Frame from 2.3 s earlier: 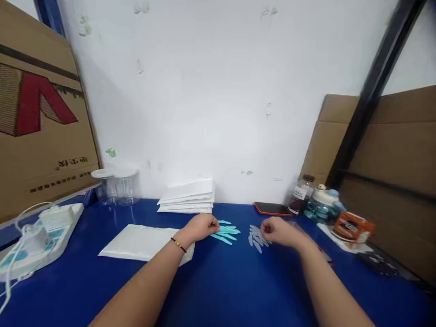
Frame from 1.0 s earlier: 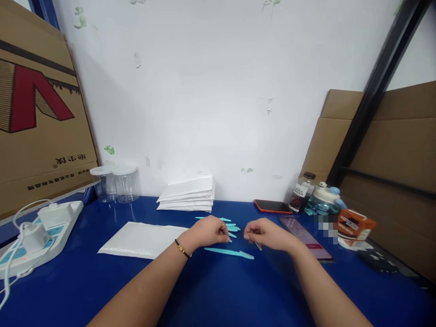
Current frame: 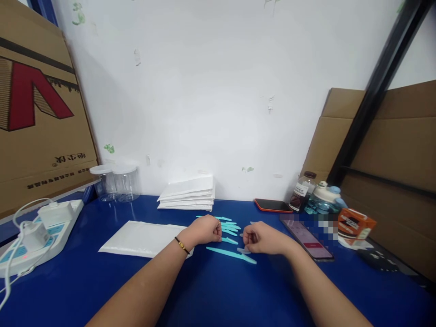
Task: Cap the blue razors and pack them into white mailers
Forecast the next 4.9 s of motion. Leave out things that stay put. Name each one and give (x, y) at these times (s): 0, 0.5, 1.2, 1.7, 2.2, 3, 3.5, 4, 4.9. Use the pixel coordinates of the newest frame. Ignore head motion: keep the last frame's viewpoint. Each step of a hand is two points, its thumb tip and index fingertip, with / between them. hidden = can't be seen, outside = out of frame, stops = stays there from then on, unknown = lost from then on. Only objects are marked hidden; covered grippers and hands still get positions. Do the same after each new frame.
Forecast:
left hand: (220, 241)/(219, 240) (220, 241)/(219, 240) (220, 231)/(220, 231) (221, 235)/(220, 235) (220, 235)/(219, 235) (222, 235)/(220, 235) (222, 228)/(221, 222) (216, 227)/(216, 228) (219, 231)/(219, 232)
right hand: (248, 250)/(247, 248) (245, 246)/(246, 244) (251, 239)/(249, 238) (251, 239)/(246, 239) (263, 228)/(252, 230) (249, 236)/(245, 240) (258, 225)/(254, 227) (259, 236)/(255, 237) (255, 237)/(254, 240)

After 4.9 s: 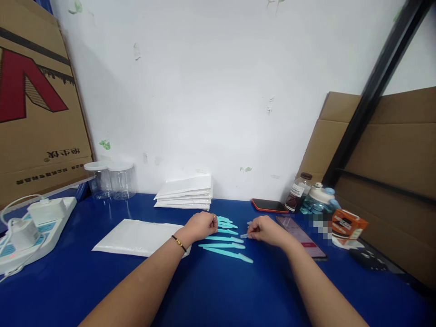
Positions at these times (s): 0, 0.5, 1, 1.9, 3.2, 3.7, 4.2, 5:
left hand: (215, 230)/(215, 231) (216, 233)/(217, 234) (215, 226)/(217, 222) (221, 229)/(221, 233) (217, 227)/(216, 226) (215, 230)/(216, 234) (216, 230)/(217, 232) (217, 225)/(216, 227)
right hand: (251, 236)/(249, 239) (246, 238)/(244, 241) (267, 235)/(263, 234) (247, 236)/(243, 238) (237, 231)/(236, 232) (268, 240)/(266, 238) (250, 235)/(246, 238) (256, 231)/(254, 234)

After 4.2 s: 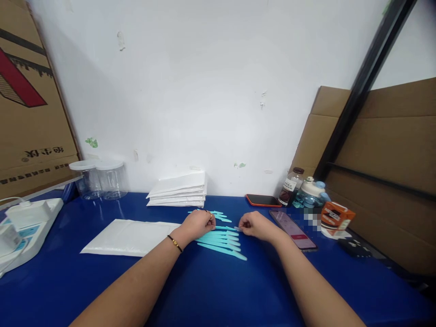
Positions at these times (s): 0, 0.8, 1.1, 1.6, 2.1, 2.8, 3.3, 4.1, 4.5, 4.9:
left hand: (212, 226)/(212, 229) (213, 221)/(212, 223) (216, 221)/(212, 226) (214, 219)/(215, 220) (210, 220)/(209, 221) (217, 225)/(216, 226) (208, 216)/(209, 213) (215, 223)/(215, 223) (212, 221)/(212, 222) (216, 223)/(216, 225)
right hand: (244, 230)/(241, 233) (251, 226)/(249, 228) (242, 225)/(239, 228) (248, 218)/(242, 219) (244, 222)/(243, 225) (235, 227)/(234, 229) (250, 218)/(244, 214) (234, 223)/(229, 225) (239, 222)/(236, 225) (232, 225)/(229, 227)

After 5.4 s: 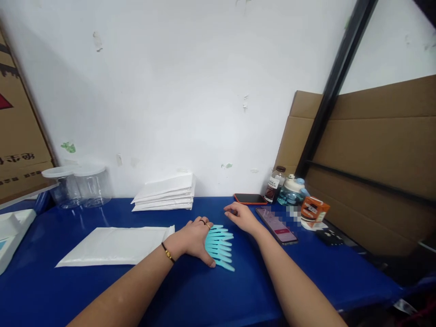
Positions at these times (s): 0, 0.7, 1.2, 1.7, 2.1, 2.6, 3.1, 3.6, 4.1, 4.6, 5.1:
white padded mailer: (117, 247) (117, 247) (117, 247) (117, 247) (117, 247) (132, 248) (197, 227) (190, 231) (185, 224) (179, 223) (206, 199)
bunch of blue razors: (217, 245) (227, 232) (226, 233) (235, 212) (237, 212) (234, 213) (243, 207) (243, 207) (207, 187) hidden hidden
left hand: (212, 266)/(216, 228) (217, 243)/(215, 233) (218, 240)/(216, 230) (235, 220)/(236, 204) (155, 272)/(175, 213) (155, 259)/(163, 232) (216, 234)/(212, 214) (212, 241)/(211, 207) (207, 220)/(198, 192) (193, 218)/(194, 192) (198, 217)/(191, 187)
right hand: (228, 213)/(224, 211) (237, 200)/(228, 210) (234, 200)/(220, 210) (223, 211)/(219, 208) (228, 205)/(226, 201) (225, 205)/(222, 210) (242, 195)/(235, 201) (239, 196)/(233, 201) (190, 188)/(191, 186) (205, 214)/(195, 202) (218, 171)/(222, 172)

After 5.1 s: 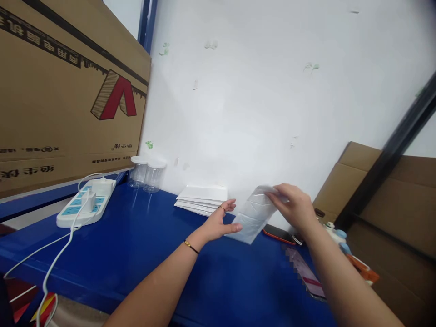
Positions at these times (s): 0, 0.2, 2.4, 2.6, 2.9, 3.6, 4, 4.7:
white padded mailer: (253, 215) (242, 250) (249, 229) (233, 219) (230, 215) (233, 216) stops
white padded mailer: hidden hidden hidden hidden hidden (218, 243) (233, 254) (236, 218)
left hand: (242, 228)/(236, 201) (247, 259)/(249, 228) unknown
right hand: (269, 195)/(270, 197) (254, 264)/(249, 265) (269, 232)/(267, 227) (253, 221)/(250, 218) (243, 206)/(243, 204) (249, 239)/(245, 234) (275, 267)/(258, 264) (274, 258)/(264, 252)

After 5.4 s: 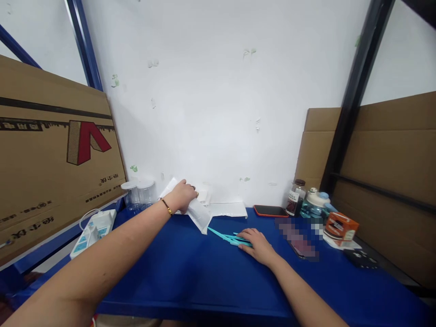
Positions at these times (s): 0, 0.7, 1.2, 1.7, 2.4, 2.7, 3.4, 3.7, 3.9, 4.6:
white padded mailer: (187, 204) (155, 236) stops
bunch of blue razors: (232, 239) (234, 245) (233, 243) (228, 253) stops
left hand: (183, 212)/(194, 202) (196, 243)/(200, 222) (233, 252)/(229, 229) (223, 244)/(223, 241) (218, 232)/(218, 234) (215, 229)/(215, 225) (222, 235)/(220, 236) (220, 232)/(218, 233) (221, 232)/(219, 233) (215, 229)/(215, 227)
right hand: (240, 245)/(236, 238) (249, 226)/(244, 223) (237, 258)/(234, 229) (232, 236)/(229, 236) (235, 229)/(237, 233) (244, 232)/(244, 229) (238, 237)/(240, 238) (237, 233)/(238, 234) (234, 233)/(238, 237) (240, 236)/(242, 234)

